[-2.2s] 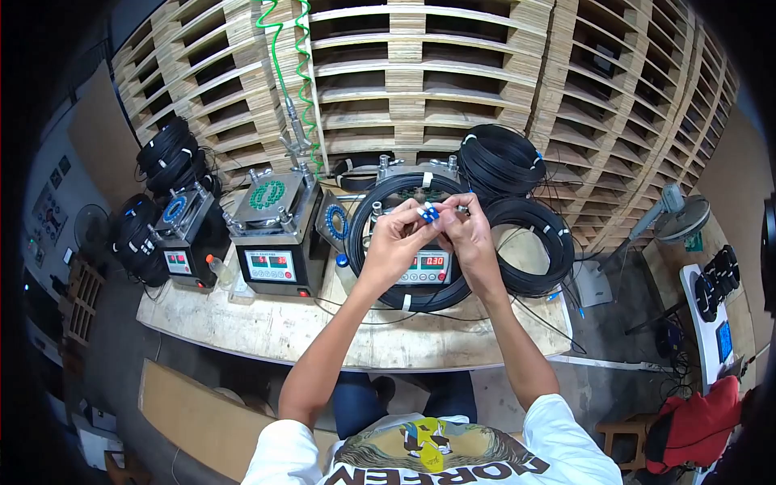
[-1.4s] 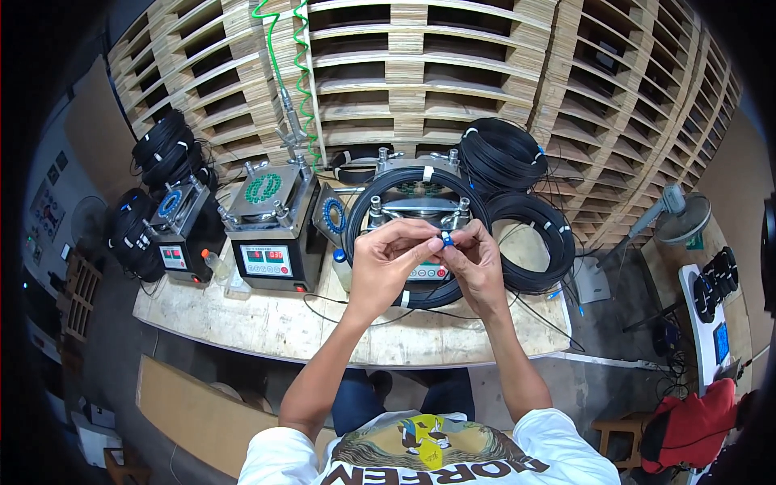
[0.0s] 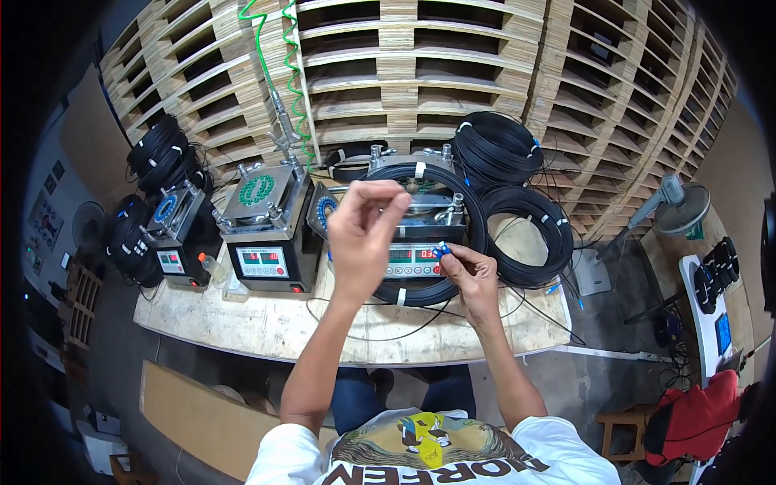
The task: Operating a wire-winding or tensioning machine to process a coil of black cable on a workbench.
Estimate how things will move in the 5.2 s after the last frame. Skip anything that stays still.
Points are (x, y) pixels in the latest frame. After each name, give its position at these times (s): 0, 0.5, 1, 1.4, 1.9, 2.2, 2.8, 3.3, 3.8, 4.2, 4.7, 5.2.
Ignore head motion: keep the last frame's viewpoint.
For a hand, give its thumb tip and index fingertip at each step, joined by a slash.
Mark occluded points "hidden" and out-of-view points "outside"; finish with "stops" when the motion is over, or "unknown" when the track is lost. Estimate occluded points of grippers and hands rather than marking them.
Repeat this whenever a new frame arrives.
blue fiber connector on black cable: (445, 250) (474, 210) (470, 203) (455, 206) (447, 202) (450, 168) (414, 147) (401, 158) stops
blue fiber connector on black cable: (436, 252) (473, 213) (472, 206) (456, 207) (437, 204) (399, 142) (381, 142) (377, 146) (374, 147) (374, 143) (415, 152) (419, 162)
left hand: (406, 199)/(397, 197) (229, 242)/(229, 240) (237, 272)/(236, 271) (230, 239)/(227, 231) (443, 214)/(444, 201) (402, 144)/(410, 140) (382, 151)/(376, 144) (377, 156)/(371, 153) (374, 156)/(369, 156) (374, 150)/(372, 149) (408, 145)/(415, 144) (415, 149)/(420, 151)
right hand: (442, 255)/(438, 243) (480, 222)/(475, 212) (480, 213)/(475, 207) (464, 212)/(461, 209) (453, 217)/(443, 207) (455, 181)/(450, 173) (424, 151)/(419, 143) (412, 158)/(405, 154) (411, 156)/(407, 154) (411, 166)/(399, 160) (431, 160)/(434, 162) (440, 164)/(439, 162)

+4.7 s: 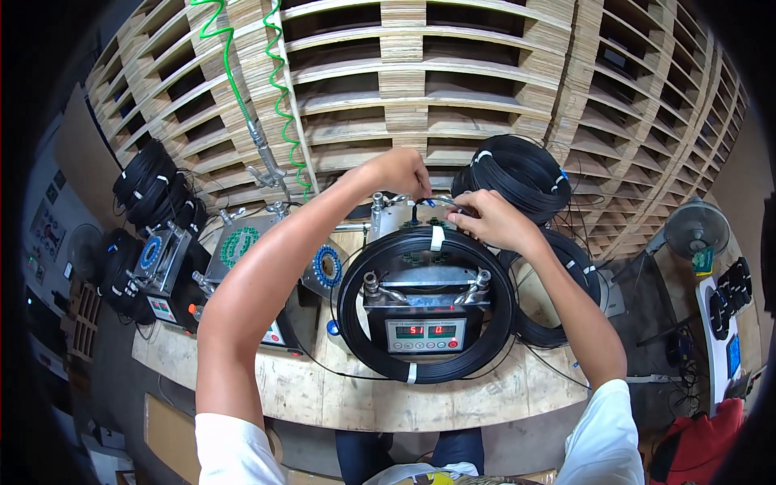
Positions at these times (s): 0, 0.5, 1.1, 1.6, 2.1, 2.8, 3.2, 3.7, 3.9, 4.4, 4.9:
blue fiber connector on black cable: (429, 202) (435, 215) stops
left hand: (420, 193)/(428, 191) (429, 199)/(435, 200) (429, 201)/(435, 205) (432, 204)/(437, 208) (445, 181)/(439, 192) (391, 211)/(427, 196) (395, 211)/(432, 199) (395, 211)/(433, 199) (390, 213)/(430, 201) (398, 212)/(436, 197) (404, 168)/(421, 181)
right hand: (450, 220)/(453, 218) (461, 222)/(459, 216) (462, 223)/(462, 217) (467, 224)/(468, 218) (458, 224)/(459, 217) (431, 201)/(442, 189) (462, 190)/(463, 195) (470, 182)/(467, 181) (469, 175)/(465, 178) (471, 183)/(469, 182) (459, 211)/(483, 176)

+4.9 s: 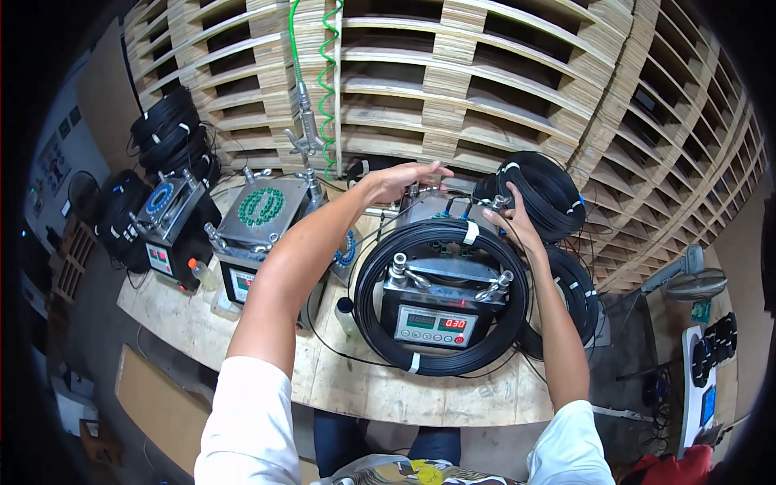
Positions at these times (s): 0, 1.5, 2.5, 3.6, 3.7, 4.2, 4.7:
left hand: (440, 162)/(451, 178) (391, 169)/(392, 143) (414, 172)/(420, 154) (378, 272)/(379, 264) (378, 274)/(377, 262) (383, 273)/(376, 272) (380, 268)/(372, 266)
right hand: (483, 214)/(509, 185) (489, 206)/(510, 187) (488, 208)/(517, 187) (488, 296)/(490, 277) (489, 296)/(491, 277) (482, 298)/(486, 277) (516, 289)/(520, 286)

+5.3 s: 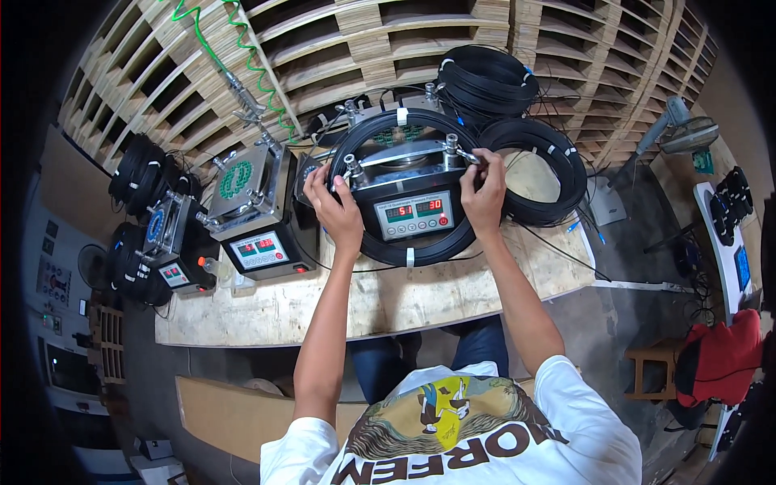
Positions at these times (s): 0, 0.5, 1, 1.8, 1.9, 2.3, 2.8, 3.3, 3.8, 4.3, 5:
left hand: (338, 179)/(326, 167) (358, 176)/(327, 159) (347, 183)/(327, 161) (345, 188)/(326, 168) (345, 187)/(325, 168) (344, 187)/(326, 168) (345, 187)/(326, 170) (322, 190)/(319, 174) (326, 186)/(332, 177) (325, 190)/(318, 175) (345, 184)/(337, 183)
right hand: (475, 168)/(477, 155) (470, 158)/(480, 162) (475, 177)/(487, 160) (473, 186)/(483, 163) (460, 205)/(464, 181) (439, 225)/(432, 189) (440, 222)/(437, 189) (482, 194)/(498, 176) (494, 161)/(487, 155) (492, 165)/(490, 155) (473, 166)/(486, 156)

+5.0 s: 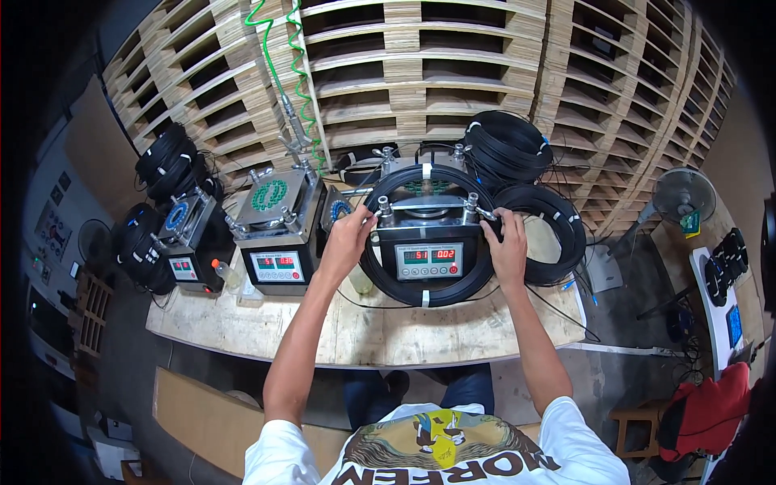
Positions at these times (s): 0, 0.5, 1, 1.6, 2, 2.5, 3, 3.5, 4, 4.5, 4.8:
left hand: (375, 220)/(368, 218) (373, 223)/(379, 216) (379, 141)/(375, 155) (367, 144)/(371, 150) (375, 163)/(371, 165) (376, 167)/(378, 167) (379, 157)/(374, 150) (380, 165)/(375, 153) (388, 158)/(376, 149) (387, 154)/(367, 144) (389, 158)/(372, 143)
right hand: (488, 223)/(500, 215) (505, 196)/(510, 211) (466, 144)/(467, 151) (475, 141)/(474, 145) (464, 157)/(461, 150) (465, 157)/(461, 158) (471, 157)/(469, 150) (473, 158)/(472, 155) (473, 148)/(474, 158) (469, 150)/(470, 151) (462, 148)/(462, 147)

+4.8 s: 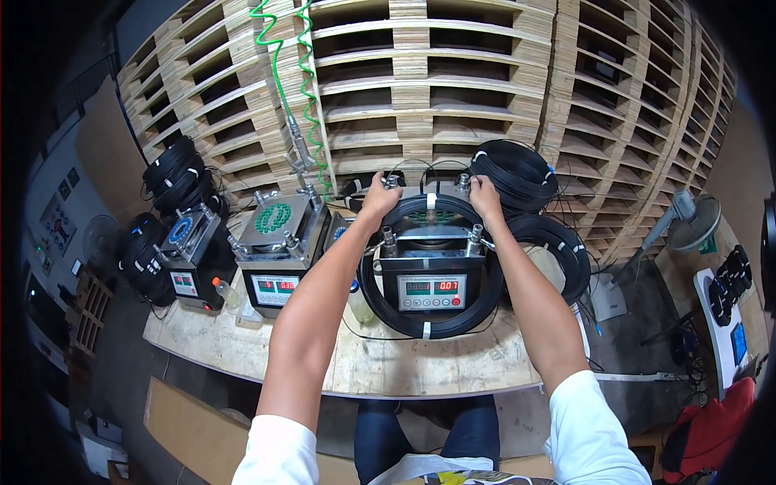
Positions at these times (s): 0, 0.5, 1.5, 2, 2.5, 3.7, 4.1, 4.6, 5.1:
left hand: (400, 187)/(383, 172) (395, 184)/(387, 172) (406, 181)/(380, 163) (399, 186)/(376, 167) (387, 189)/(381, 176) (394, 183)/(391, 178) (394, 192)/(373, 174) (395, 190)/(385, 182) (397, 185)/(401, 200)
right hand: (472, 179)/(472, 178) (478, 177)/(478, 177) (481, 184)/(482, 175) (475, 191)/(476, 173) (477, 184)/(477, 174) (483, 187)/(481, 175) (483, 191)/(492, 164) (479, 180)/(480, 176) (475, 175)/(469, 197)

